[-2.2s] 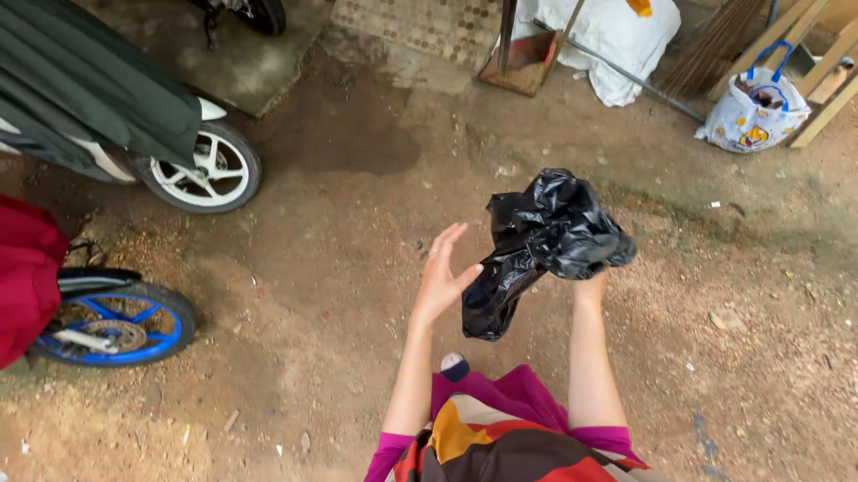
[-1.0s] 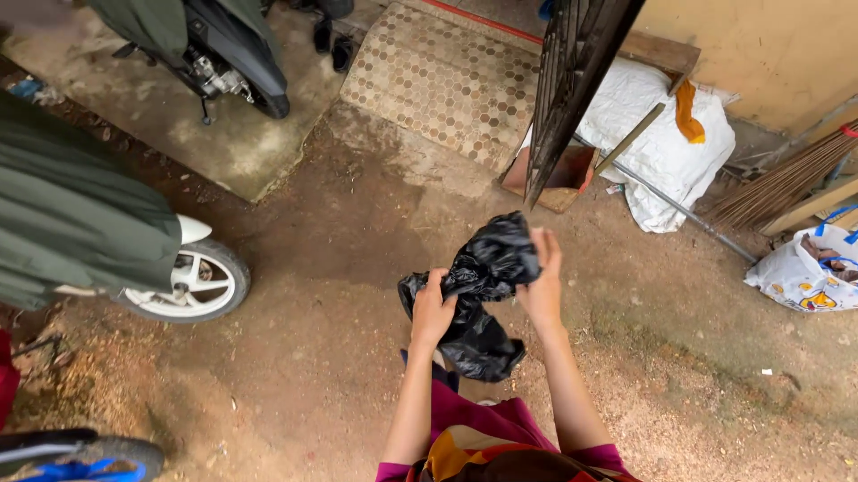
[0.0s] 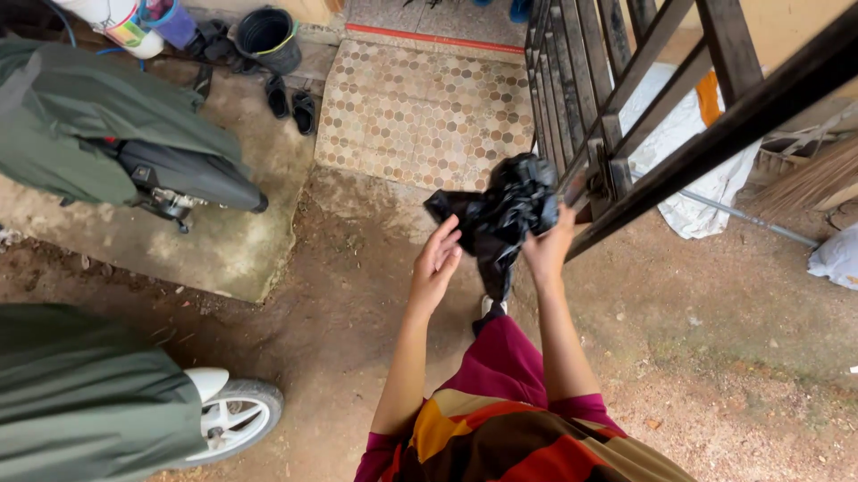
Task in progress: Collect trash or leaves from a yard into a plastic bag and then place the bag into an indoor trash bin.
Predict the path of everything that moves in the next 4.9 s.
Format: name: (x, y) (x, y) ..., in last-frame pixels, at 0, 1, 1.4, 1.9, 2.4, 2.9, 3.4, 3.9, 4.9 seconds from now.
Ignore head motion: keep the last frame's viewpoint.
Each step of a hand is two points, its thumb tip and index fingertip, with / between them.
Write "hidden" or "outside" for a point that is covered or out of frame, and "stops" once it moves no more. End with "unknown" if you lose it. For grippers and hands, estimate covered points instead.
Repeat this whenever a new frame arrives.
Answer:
black plastic bag: (503, 214) (600, 162) (613, 156) (610, 125) (602, 129) stops
left hand: (458, 248)/(452, 219) (506, 64)/(518, 53) (501, 47)/(516, 44) (466, 25)/(479, 14) outside outside outside outside outside
right hand: (527, 217)/(549, 200) (586, 158)/(613, 144) (595, 152)/(626, 155) (587, 99)/(616, 83) (521, 9)/outside outside outside outside outside

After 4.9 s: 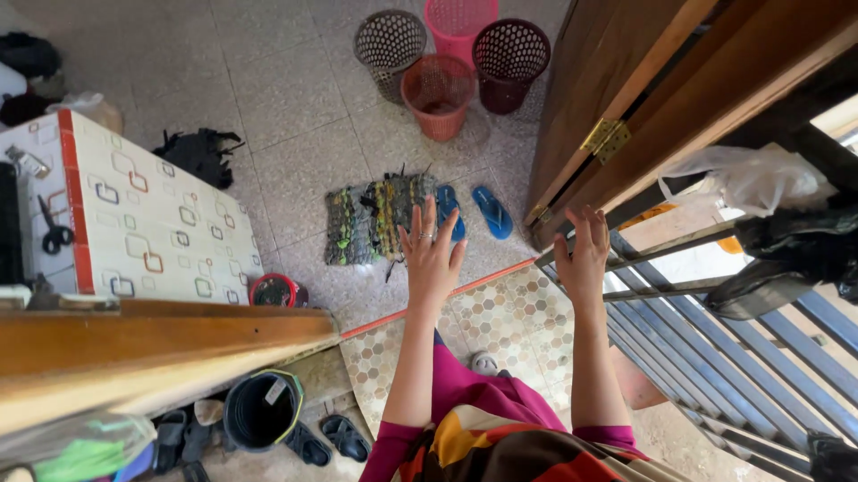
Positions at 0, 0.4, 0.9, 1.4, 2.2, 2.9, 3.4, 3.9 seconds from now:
black plastic bag: (794, 252) (794, 252) (794, 252) (794, 252) (713, 271) (568, 146) (443, 83) (338, 21)
left hand: (464, 241)/(455, 211) (468, 180)/(466, 142) (537, 187)/(550, 149) (627, 203)/(659, 162) (612, 191)/(632, 157) (515, 160)/(521, 122) (431, 126)/(421, 70) (312, 39)/(314, 6)
right hand: (560, 236)/(569, 210) (563, 195)/(579, 169) (652, 232)/(678, 211) (768, 230)/outside (677, 300)/(689, 301) (584, 191)/(587, 178) (460, 99)/(470, 89) (368, 48)/outside

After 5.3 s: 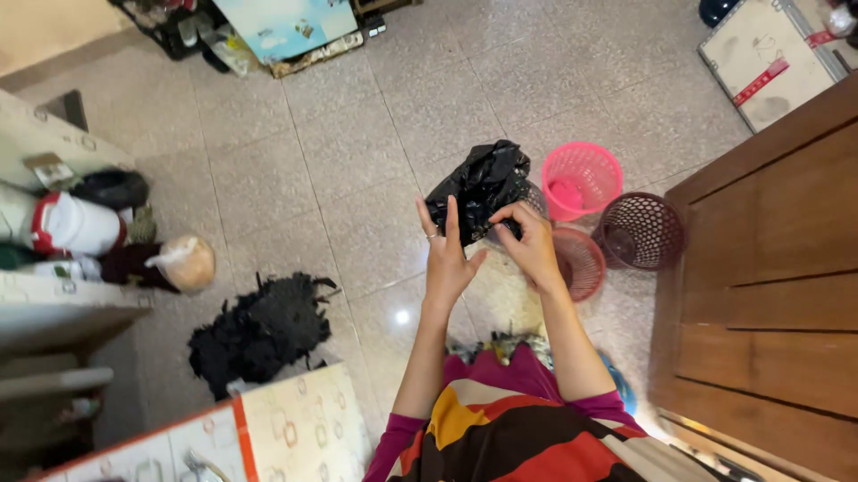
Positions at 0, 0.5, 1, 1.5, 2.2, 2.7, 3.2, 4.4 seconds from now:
black plastic bag: (480, 190) (426, 151) (464, 105) (463, 129) (440, 78) (470, 63) (492, 116) (449, 81)
gray-purple perforated trash bin: (526, 210) (526, 210) (526, 210) (526, 210) (526, 210) (526, 210) (526, 210) (528, 164)
left hand: (486, 251)/(449, 195) (366, 183)/(361, 174) (454, 152)/(439, 95) (459, 110)/(468, 98) (431, 74)/(449, 67) (470, 98)/(475, 85) (483, 128)/(489, 105) (454, 114)/(454, 84)
right hand: (499, 226)/(498, 219) (472, 170)/(474, 165) (490, 114)/(493, 107) (501, 97)/(501, 92) (525, 141)/(529, 138) (541, 170)/(559, 168) (540, 191)/(568, 193) (519, 195)/(527, 203)

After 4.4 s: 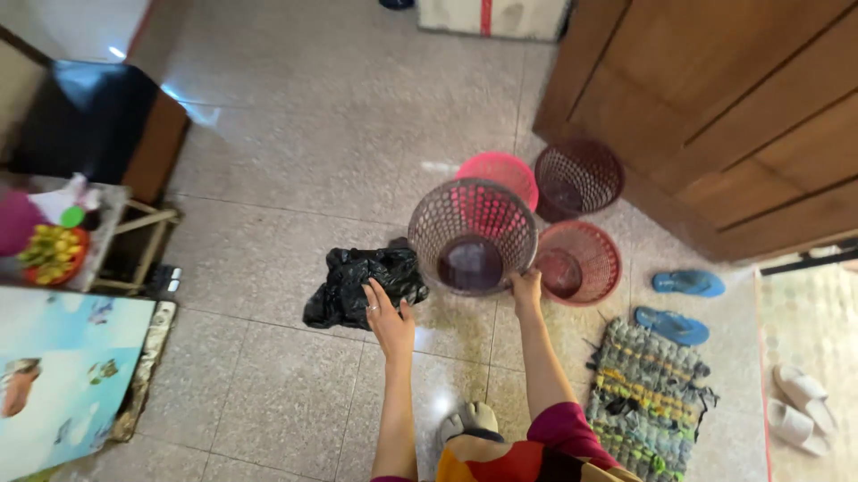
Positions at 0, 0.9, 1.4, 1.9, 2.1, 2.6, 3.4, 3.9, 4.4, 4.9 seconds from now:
black plastic bag: (362, 281) outside outside outside outside outside outside outside outside outside
gray-purple perforated trash bin: (472, 238) (301, 271) (82, 442) outside outside outside outside outside outside outside
left hand: (403, 300)/(370, 278) (219, 475)/outside outside outside outside outside outside outside outside outside
right hand: (511, 272)/(522, 268) (401, 285)/(405, 271) (211, 394)/(214, 369) outside outside outside outside outside outside outside

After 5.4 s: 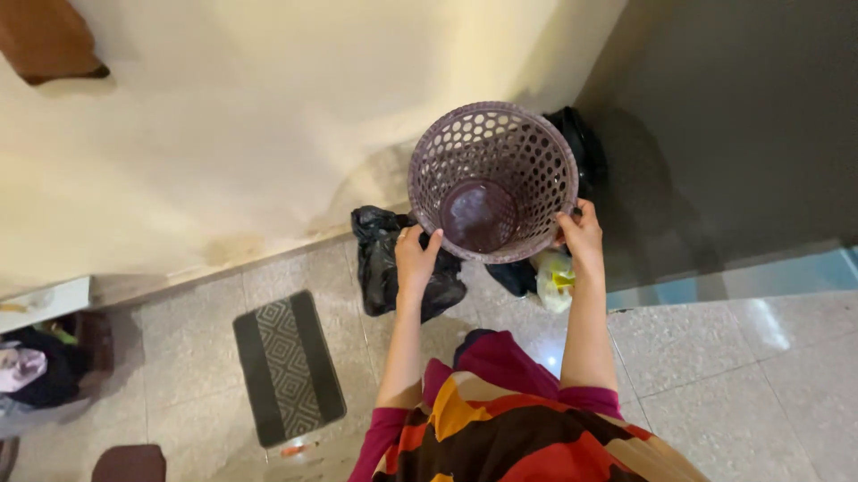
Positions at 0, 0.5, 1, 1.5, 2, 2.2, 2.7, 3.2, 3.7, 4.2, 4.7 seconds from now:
black plastic bag: (399, 265) (393, 188) (336, 125) (363, 124) (378, 137) (378, 142) (393, 94) (495, 80) (472, 135) (461, 141) (473, 137)
gray-purple perforated trash bin: (492, 182) (486, 153) (472, 138) stops
left hand: (440, 232)/(429, 226) (403, 183)/(396, 159) (366, 143)/(371, 104) (375, 107)/(375, 62) (366, 84)/(361, 78) (350, 75)/(349, 75) (343, 66)/(369, 47) (403, 111)/(405, 79) (403, 131)/(416, 143) (403, 126)/(427, 131) (434, 148)/(427, 135)
right hand: (558, 212)/(566, 200) (536, 190)/(549, 182) (511, 184)/(542, 174) (405, 187)/(415, 163) (416, 172)/(421, 164) (417, 172)/(426, 176) (404, 178)/(413, 160) (518, 166)/(518, 142) (502, 186)/(500, 172) (492, 194)/(492, 182) (529, 168)/(530, 155)

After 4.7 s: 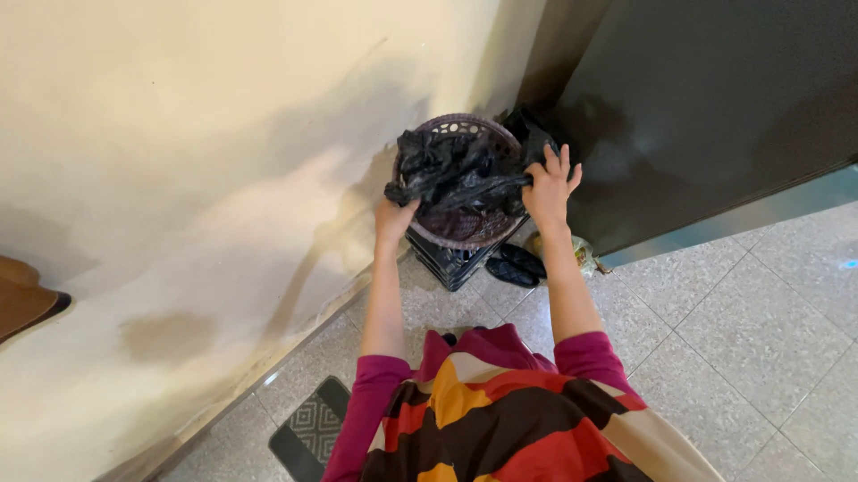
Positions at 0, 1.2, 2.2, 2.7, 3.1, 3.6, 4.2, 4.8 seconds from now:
black plastic bag: (459, 174) (472, 183) (467, 208) (469, 204) (471, 205) (463, 201) (454, 207) (451, 208)
left hand: (421, 197)/(406, 187) (399, 196)/(410, 205) (390, 213)/(407, 229) (380, 225)/(388, 216) (397, 217)/(376, 214) (409, 216)/(393, 204) (393, 215)/(373, 210) (423, 219)/(397, 201)
right hand: (531, 185)/(527, 172) (537, 205)/(531, 185) (517, 245)/(513, 244) (529, 221)/(533, 218) (538, 198)/(540, 195) (513, 192)/(538, 174) (500, 211)/(507, 161) (497, 205)/(486, 168)

